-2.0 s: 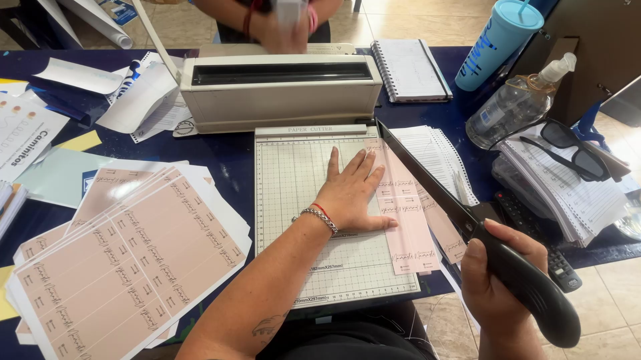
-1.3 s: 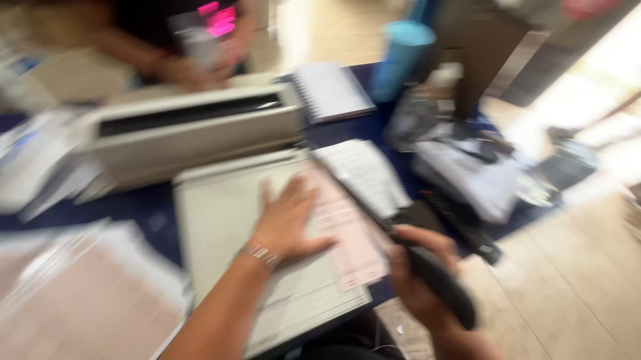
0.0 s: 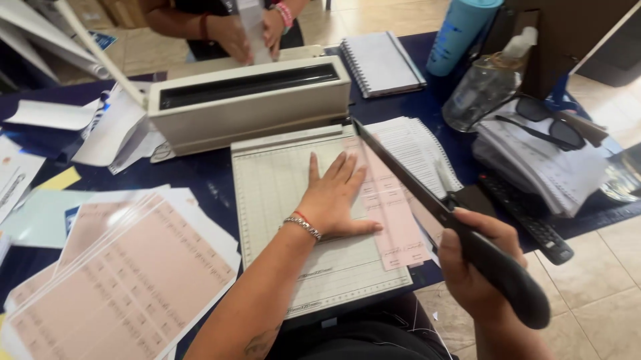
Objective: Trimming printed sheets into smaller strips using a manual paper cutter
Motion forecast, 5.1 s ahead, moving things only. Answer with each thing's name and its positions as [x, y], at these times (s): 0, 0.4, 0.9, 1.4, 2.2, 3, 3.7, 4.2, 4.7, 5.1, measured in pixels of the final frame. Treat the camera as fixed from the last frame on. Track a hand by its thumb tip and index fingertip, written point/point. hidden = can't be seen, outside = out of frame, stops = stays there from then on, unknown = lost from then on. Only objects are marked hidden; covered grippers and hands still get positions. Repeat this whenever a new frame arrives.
black paper cutter blade arm: [453, 225] [454, 222] [454, 221] [451, 223] [439, 234] [458, 210] [448, 214] [415, 231] stops
long pink printed strip: [389, 210] [386, 208] [386, 207] [386, 209] [384, 211] [383, 208] [394, 229] stops
left hand: [383, 229]/[364, 168] [382, 229]/[364, 167] [383, 228]/[364, 167] [383, 231]/[363, 169] [385, 232]/[366, 167] [383, 230]/[365, 166] [384, 215]/[367, 179] stops
right hand: [450, 233]/[468, 214] [452, 232]/[472, 211] [452, 232]/[471, 212] [453, 238]/[472, 216] [442, 261]/[463, 240] [454, 222]/[469, 198] [450, 234]/[470, 208] [429, 272]/[445, 264] stops

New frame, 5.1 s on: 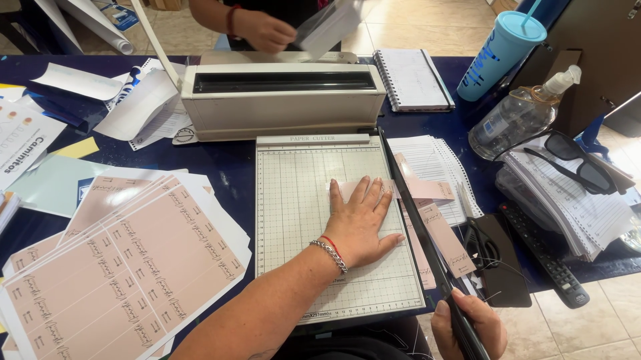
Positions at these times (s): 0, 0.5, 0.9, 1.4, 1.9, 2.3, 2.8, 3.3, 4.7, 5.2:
black paper cutter blade arm: [431, 255] [426, 251] [432, 252] [425, 258] [444, 259] [447, 259] [465, 248] [459, 250] [445, 254] [446, 257]
short pink printed label: [386, 190] [385, 191] [385, 190] [365, 188] [369, 191] [367, 184] [360, 178] [379, 196] [388, 200] [388, 199]
left hand: [406, 234]/[389, 191] [404, 234]/[389, 190] [404, 233]/[389, 190] [403, 233]/[390, 190] [394, 218]/[381, 217] [387, 211]/[391, 191] [399, 202]/[393, 170] [392, 219]/[378, 179] [402, 218]/[389, 176] [401, 219]/[393, 181]
right hand: [443, 302]/[459, 298] [433, 300]/[453, 303] [443, 296]/[459, 292] [433, 306]/[448, 301] [452, 296]/[470, 285] [459, 294]/[479, 284] [481, 269]/[497, 260] [475, 276]/[489, 269] [458, 295]/[475, 288] [458, 294]/[475, 289]

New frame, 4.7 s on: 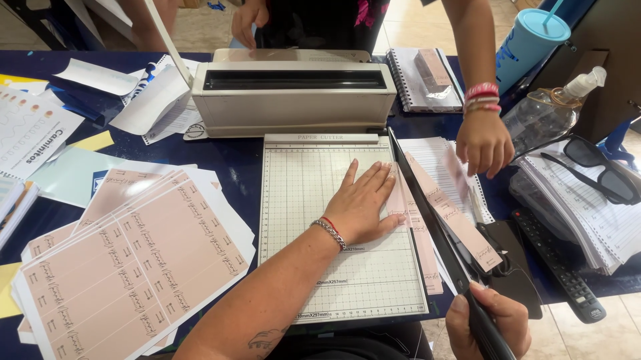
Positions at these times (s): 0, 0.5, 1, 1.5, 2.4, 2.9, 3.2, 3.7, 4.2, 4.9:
black paper cutter blade arm: [448, 255] [449, 258] [444, 259] [426, 261] [423, 249] [423, 249] [423, 249] [423, 249] [453, 249] [430, 248]
short pink printed label: [394, 198] [394, 197] [394, 197] [395, 197] [387, 226] [415, 107] [408, 115] stops
pink printed label strip: [454, 217] [454, 217] [454, 217] [454, 217] [454, 217] [554, 188] [530, 271] [314, 272] [378, 258] [402, 212]
left hand: [407, 218]/[396, 174] [406, 218]/[399, 179] [406, 218]/[399, 179] [407, 218]/[398, 180] [405, 229]/[370, 251] [419, 169]/[462, 129] [367, 189]/[387, 179] [332, 258]/[332, 214] [397, 250]/[387, 204] [416, 248]/[400, 199]
right hand: [460, 298]/[478, 292] [461, 297]/[479, 293] [456, 302]/[472, 297] [435, 315]/[451, 310] [473, 258]/[469, 235] [548, 245]/[545, 235] [508, 241]/[500, 242] [423, 345]/[437, 306] [475, 307]/[486, 296] [453, 323]/[464, 319]

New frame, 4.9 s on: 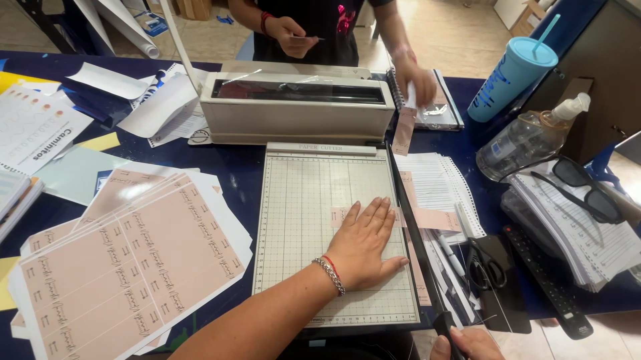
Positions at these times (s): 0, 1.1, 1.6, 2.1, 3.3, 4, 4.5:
right hand: [443, 334]/[454, 330] [439, 337]/[456, 331] [439, 338]/[455, 336] [442, 338]/[455, 328] [457, 346]/[471, 349] [443, 339]/[459, 342] [443, 343]/[462, 344]

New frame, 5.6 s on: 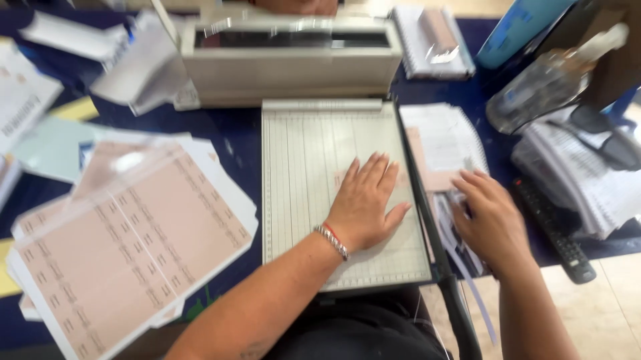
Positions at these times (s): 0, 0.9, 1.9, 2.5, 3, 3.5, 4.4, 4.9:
pink printed label strip: [369, 180] [358, 168] [354, 176] [354, 176] [354, 176] [361, 175] [348, 246] hidden
short pink printed label: [443, 181] [468, 172] [445, 203] [407, 214] [361, 242] [355, 202] [346, 245] hidden
left hand: [410, 206]/[397, 165] [394, 186]/[380, 156] [417, 221]/[398, 177] [376, 220]/[383, 209] [334, 237]/[338, 231] [368, 229]/[360, 185] [320, 254]/[333, 237] [348, 222]/[343, 180]
right hand: [455, 205]/[454, 181] [469, 189]/[485, 159] [453, 222]/[462, 183] [482, 212]/[493, 181] [480, 220]/[488, 191] [472, 224]/[477, 192] [393, 260]/[379, 223] [444, 117]/[430, 117]

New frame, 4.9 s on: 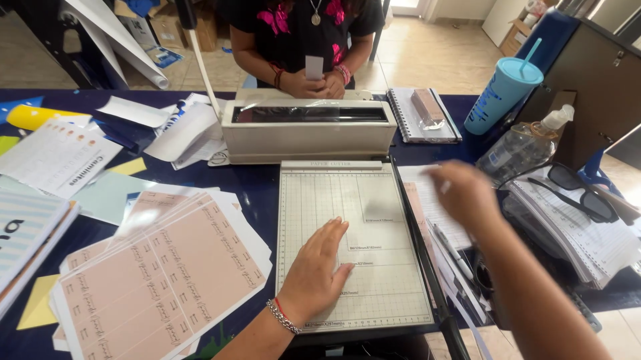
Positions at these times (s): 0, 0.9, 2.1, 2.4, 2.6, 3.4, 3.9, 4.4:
black paper cutter blade arm: [425, 265] [425, 265] [425, 265] [425, 265] [425, 265] [425, 265] [474, 250] [491, 221]
long pink printed strip: [423, 230] [434, 219] [344, 226] [322, 230] [322, 234] [334, 252] [342, 250] [354, 263]
long pink printed strip: hidden [438, 221] [347, 206] [319, 226] [306, 223] [295, 219] stops
left hand: [351, 264]/[347, 225] [358, 272]/[353, 244] [348, 226]/[353, 210] [319, 238]/[316, 213] [311, 221]/[312, 208] [328, 301]/[306, 243] [371, 341]/[335, 273] [422, 273]/[412, 232]
right hand: [433, 174]/[421, 173] [426, 175]/[435, 173] [384, 166]/[396, 161] [381, 200]/[388, 192] [386, 216]/[389, 197] [479, 339]/[464, 305] [549, 279]/[495, 286] [543, 256]/[570, 216]

